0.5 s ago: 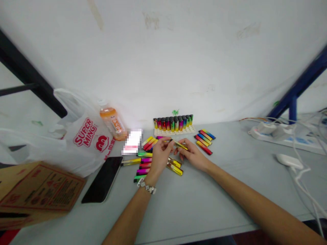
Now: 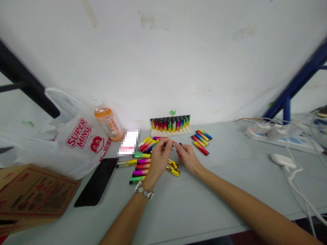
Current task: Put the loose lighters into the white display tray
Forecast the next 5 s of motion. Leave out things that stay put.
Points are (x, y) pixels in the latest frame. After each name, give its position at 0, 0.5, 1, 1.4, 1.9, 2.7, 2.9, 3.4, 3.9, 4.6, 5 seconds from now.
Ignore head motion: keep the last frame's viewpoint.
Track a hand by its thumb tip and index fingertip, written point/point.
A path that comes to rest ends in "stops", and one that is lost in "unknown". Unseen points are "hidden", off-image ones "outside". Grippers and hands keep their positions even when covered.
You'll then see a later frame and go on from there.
gold lighter: (180, 147) (183, 147) (184, 148) (185, 147) (184, 148) (177, 133) (170, 131) (165, 127) stops
left hand: (172, 141)/(174, 143) (175, 144)/(176, 147) (177, 146)/(178, 150) (177, 148)/(178, 151) (178, 148)/(179, 152) (178, 152)/(178, 156) (177, 152)/(178, 156) (176, 152)/(176, 155) (174, 152)/(175, 156) (176, 153)/(177, 157) (168, 146)/(173, 145)
right hand: (175, 143)/(179, 156) (183, 138)/(182, 154) (185, 140)/(184, 154) (185, 137)/(184, 153) (184, 142)/(184, 153) (176, 124)/(170, 129) (162, 127)/(164, 126) (165, 124)/(162, 125) (163, 123)/(160, 125) (165, 129)/(163, 130) (177, 153)/(174, 148)

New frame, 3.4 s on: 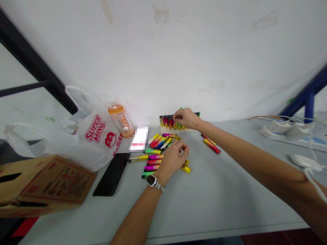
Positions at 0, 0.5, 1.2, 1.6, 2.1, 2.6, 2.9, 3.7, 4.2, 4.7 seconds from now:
gold lighter: (185, 161) (185, 161) (185, 161) (185, 161) (189, 144) (191, 144) (192, 140) (195, 141) (190, 142) (190, 143)
left hand: (188, 148)/(188, 151) (186, 148)/(186, 152) (187, 150)/(188, 154) (179, 142)/(184, 141) (180, 141)/(178, 136) (188, 139)/(187, 137) (189, 142)/(187, 134) (189, 145)/(189, 141) (186, 142)/(186, 140) (187, 143)/(186, 140)
right hand: (176, 121)/(173, 122) (174, 119)/(170, 122) (175, 126)/(173, 127) (188, 149)/(185, 145) (187, 147)/(191, 149) (186, 138)/(187, 146) (189, 129)/(191, 143) (193, 132)/(193, 144) (187, 135)/(189, 142) (187, 138)/(190, 145)

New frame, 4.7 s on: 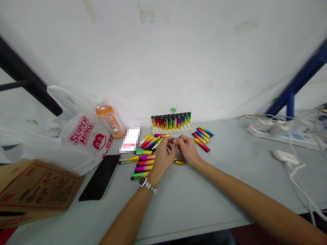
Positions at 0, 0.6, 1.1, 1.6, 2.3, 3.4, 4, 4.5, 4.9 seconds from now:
gold lighter: (178, 143) (180, 139) (174, 130) (169, 124) stops
gold lighter: (178, 162) (178, 162) (176, 162) (176, 158) (169, 140) (181, 146) stops
left hand: (176, 144)/(176, 140) (176, 144)/(175, 140) (181, 166)/(179, 162) (180, 162)/(177, 160) (174, 140)/(171, 139) (177, 146)/(175, 153) (176, 144)/(173, 152) stops
right hand: (176, 139)/(179, 145) (177, 133)/(177, 136) (174, 129)/(174, 125) (170, 124)/(169, 123) (180, 133)/(175, 140) (179, 140)/(181, 150) (182, 135)/(179, 146) (183, 135)/(181, 148) (182, 139)/(182, 150)

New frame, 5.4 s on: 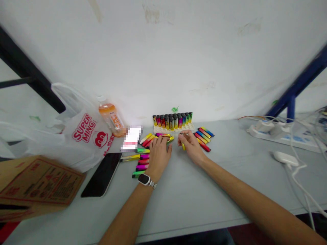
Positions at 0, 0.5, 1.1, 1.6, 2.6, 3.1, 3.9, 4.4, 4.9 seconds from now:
gold lighter: (183, 143) (178, 123) stops
green-yellow gradient lighter: (169, 140) (169, 141) (173, 141) (177, 143) (183, 144) (185, 144) (184, 143) (188, 143) (189, 142)
left hand: (170, 145)/(170, 141) (167, 146)/(169, 140) (172, 144)/(174, 141) (178, 141)/(175, 139) (184, 146)/(185, 145) (186, 146)/(186, 154) (180, 144)/(180, 140) (181, 147)/(181, 145) (182, 148)/(182, 146)
right hand: (179, 135)/(180, 136) (176, 122)/(176, 121) (178, 122)/(176, 119) (179, 136)/(175, 152) (184, 136)/(181, 154) (186, 136)/(185, 152) (185, 134)/(179, 146) (179, 139)/(184, 150) (182, 140)/(184, 149)

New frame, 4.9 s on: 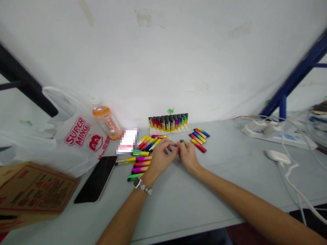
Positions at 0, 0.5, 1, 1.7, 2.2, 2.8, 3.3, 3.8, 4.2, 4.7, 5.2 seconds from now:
green-yellow gradient lighter: (182, 144) (183, 138) (188, 119) stops
red-orange gradient lighter: (199, 146) (199, 146) (199, 146) (199, 146) (197, 144) hidden hidden (181, 151) (174, 140) (176, 142) (182, 143)
left hand: (177, 149)/(177, 148) (178, 147)/(178, 143) (182, 151)/(183, 149) (182, 151)/(183, 150) (182, 151)/(183, 151) (180, 150)/(180, 150) (180, 149)/(180, 151) (178, 149)/(180, 147) (173, 146)/(174, 143) (171, 144)/(172, 145) (172, 142)/(172, 145)
right hand: (177, 142)/(179, 151) (177, 137)/(177, 139) (190, 119)/(189, 116) (190, 120)/(187, 114) (193, 145)/(196, 141) (185, 151)/(185, 149) (188, 150)/(189, 147) (180, 152)/(183, 150) (173, 137)/(176, 143) (176, 143)/(178, 143) (174, 140)/(182, 150)

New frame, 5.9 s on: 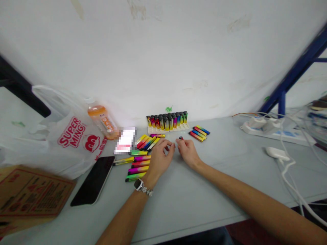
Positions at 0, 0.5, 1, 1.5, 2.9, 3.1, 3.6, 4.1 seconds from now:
red-orange gradient lighter: (181, 141) (182, 141) (181, 141) (182, 132) (183, 120) stops
left hand: (174, 145)/(174, 149) (175, 145)/(175, 150) (175, 146)/(175, 151) (177, 147)/(178, 151) (179, 148)/(178, 153) stops
right hand: (176, 139)/(180, 150) (175, 137)/(180, 151) (175, 137)/(178, 148) (180, 130)/(181, 128) (185, 114)/(181, 115) (183, 116)/(179, 115) (183, 117)/(179, 114) (189, 127)/(188, 118)

